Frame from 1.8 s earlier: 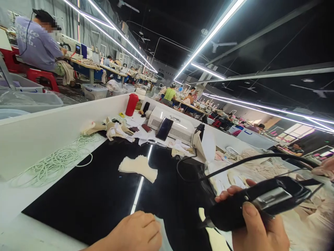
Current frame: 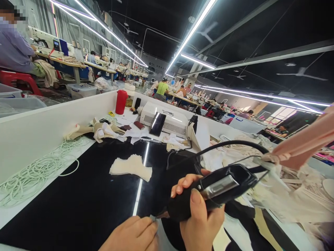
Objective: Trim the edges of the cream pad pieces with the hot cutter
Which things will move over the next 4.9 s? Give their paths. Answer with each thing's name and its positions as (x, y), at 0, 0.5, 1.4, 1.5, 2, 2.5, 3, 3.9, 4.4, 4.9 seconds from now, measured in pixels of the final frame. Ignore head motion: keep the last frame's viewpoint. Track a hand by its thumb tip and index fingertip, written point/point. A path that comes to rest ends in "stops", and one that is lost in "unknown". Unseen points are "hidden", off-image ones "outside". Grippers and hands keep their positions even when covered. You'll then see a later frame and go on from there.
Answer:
black handheld hot cutter: (209, 193) (204, 189) (275, 243) (275, 243) (267, 239) (263, 241) (264, 241) (267, 243) outside (228, 230)
thin translucent cream pad piece: (161, 235) (160, 235) (158, 237) (158, 237) (159, 239) (160, 237) (160, 237) (160, 238) (162, 242) (144, 238)
right hand: (192, 185)/(203, 174) (188, 182)/(196, 173) (248, 232)/(252, 211) (248, 233)/(251, 211) (241, 229)/(247, 209) (235, 232)/(247, 214) (238, 230)/(246, 212) (243, 230)/(247, 214) (251, 238)/(252, 217) (204, 224)/(209, 198)

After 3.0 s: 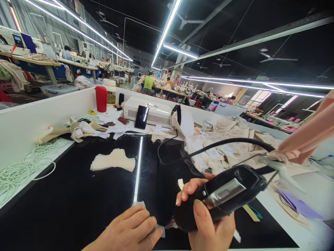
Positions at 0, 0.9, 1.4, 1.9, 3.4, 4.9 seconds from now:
black handheld hot cutter: (218, 198) (219, 199) (222, 204) (183, 194) (157, 191) hidden
thin translucent cream pad piece: (145, 218) (145, 218) (147, 221) (131, 222) (119, 237) (128, 225)
left hand: (157, 231)/(160, 230) (156, 233)/(160, 231) outside/(161, 230) (106, 241)/(116, 223) (108, 241)/(113, 243) (105, 229)/(116, 230)
right hand: (198, 194)/(207, 180) (201, 193)/(208, 181) (205, 197)/(211, 182) (163, 193)/(173, 173) (134, 194)/(150, 172) unknown

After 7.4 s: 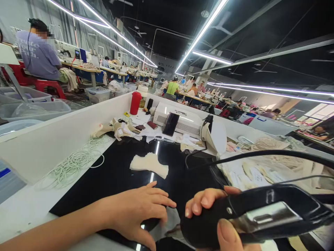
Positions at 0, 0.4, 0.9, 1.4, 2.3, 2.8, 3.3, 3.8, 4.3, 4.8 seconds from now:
black handheld hot cutter: hidden (266, 218) (252, 207) (244, 210) (240, 214) (252, 229) (246, 230) (266, 221) (245, 214) (244, 214)
thin translucent cream pad piece: (168, 224) (167, 216) (166, 218) (161, 222) (161, 223) (160, 222) (161, 221) (171, 215) (169, 217) (169, 218)
left hand: outside/(162, 234) (146, 216)/(147, 220) (153, 201)/(159, 210) outside/(174, 227) outside/(179, 226) outside/(177, 222) outside/(177, 222) (162, 223)/(165, 226) (165, 220)/(168, 227) (166, 220)/(167, 229)

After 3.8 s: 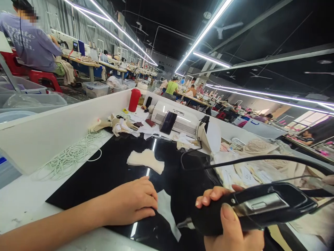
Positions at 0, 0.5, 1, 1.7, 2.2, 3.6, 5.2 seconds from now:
black handheld hot cutter: (249, 211) (232, 203) (232, 203) (234, 203) (233, 209) (245, 199) (290, 193)
thin translucent cream pad piece: (164, 208) (163, 209) (163, 210) (163, 208) (162, 209) (161, 212) (147, 185)
left hand: (156, 215)/(159, 218) (159, 211)/(162, 218) (159, 212)/(160, 220) (152, 234)/(164, 222) (154, 240)/(165, 221) (154, 244)/(168, 221) (150, 179)/(150, 174)
right hand: (220, 195)/(234, 188) (209, 194)/(219, 183) (207, 194)/(218, 183) (209, 194)/(218, 182) (208, 199)/(215, 184) (217, 185)/(230, 181) unknown

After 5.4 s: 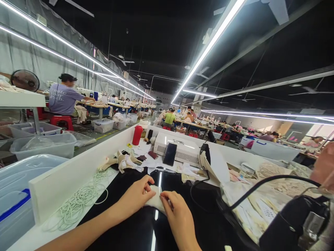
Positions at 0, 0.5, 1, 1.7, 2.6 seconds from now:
thin translucent cream pad piece: (156, 199) (149, 194) stops
left hand: (154, 193)/(154, 186) (148, 191)/(149, 185) (170, 229)/(171, 222) outside outside
right hand: (162, 195)/(160, 199) (158, 202)/(154, 201) outside outside outside

